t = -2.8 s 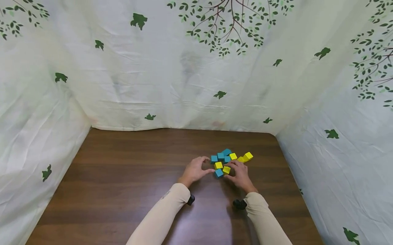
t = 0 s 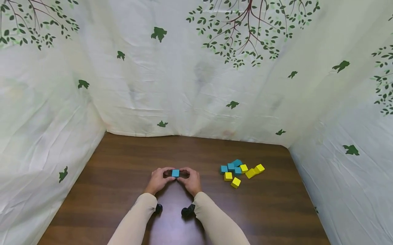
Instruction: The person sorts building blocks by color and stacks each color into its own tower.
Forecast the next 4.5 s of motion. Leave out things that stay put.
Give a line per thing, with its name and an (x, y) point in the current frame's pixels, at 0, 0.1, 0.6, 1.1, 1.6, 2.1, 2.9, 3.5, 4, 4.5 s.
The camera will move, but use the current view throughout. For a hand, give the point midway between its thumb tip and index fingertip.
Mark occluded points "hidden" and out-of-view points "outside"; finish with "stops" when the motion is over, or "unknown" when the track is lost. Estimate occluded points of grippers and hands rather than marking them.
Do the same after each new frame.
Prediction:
blue cube block: (224, 169) (224, 169) (224, 169) (224, 169) (224, 169) (224, 169) (224, 169) (224, 169) (222, 169) (207, 170)
right hand: (173, 174) (172, 175) (172, 175) (173, 176) (188, 172) (217, 168) (217, 169) (217, 169) (215, 168) (201, 169)

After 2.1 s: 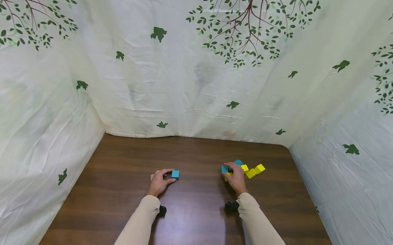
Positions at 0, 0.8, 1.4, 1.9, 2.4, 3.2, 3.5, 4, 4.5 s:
blue cube block: (224, 169) (225, 169) (224, 170) (223, 169) (207, 171) (188, 175) (184, 175) stops
right hand: (217, 168) (218, 169) (217, 169) (216, 169) (202, 170) (182, 174) (179, 174) stops

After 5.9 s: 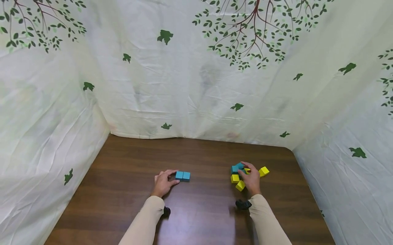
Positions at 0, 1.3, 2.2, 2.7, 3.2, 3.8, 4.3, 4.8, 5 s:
blue cube block: (235, 169) (231, 169) (229, 170) (230, 170) (226, 167) (207, 170) (192, 170) (181, 172) (180, 172)
right hand: (234, 166) (228, 167) (223, 170) (224, 170) (220, 167) (202, 170) (186, 170) (176, 171) (175, 172)

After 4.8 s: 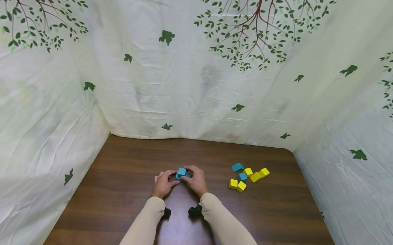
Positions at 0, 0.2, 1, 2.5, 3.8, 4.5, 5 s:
right hand: (176, 172) (175, 172) (175, 173) (237, 176) (237, 178) (237, 176) (233, 170)

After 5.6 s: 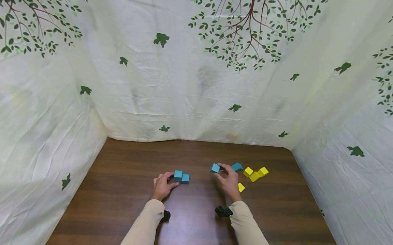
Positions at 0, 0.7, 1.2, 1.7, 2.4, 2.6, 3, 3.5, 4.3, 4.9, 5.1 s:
blue cube block: (216, 168) (193, 172) (186, 176) stops
right hand: (210, 169) (188, 173) (183, 175) (181, 175) (182, 175) (189, 176) (219, 166) (233, 164) (231, 168) (229, 170) (228, 170)

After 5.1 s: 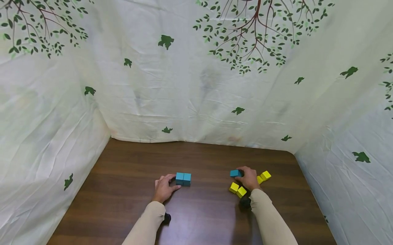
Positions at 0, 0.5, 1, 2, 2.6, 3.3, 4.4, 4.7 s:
blue triangular block: (236, 174) (235, 172) (227, 165) (204, 171) (191, 173) (184, 175) stops
left hand: (173, 181) (173, 180) (173, 180) (174, 180) (173, 180) (174, 181) (171, 182) (163, 176)
right hand: (231, 173) (229, 171) (222, 165) (198, 170) (184, 172) (178, 173) (192, 178) (207, 178)

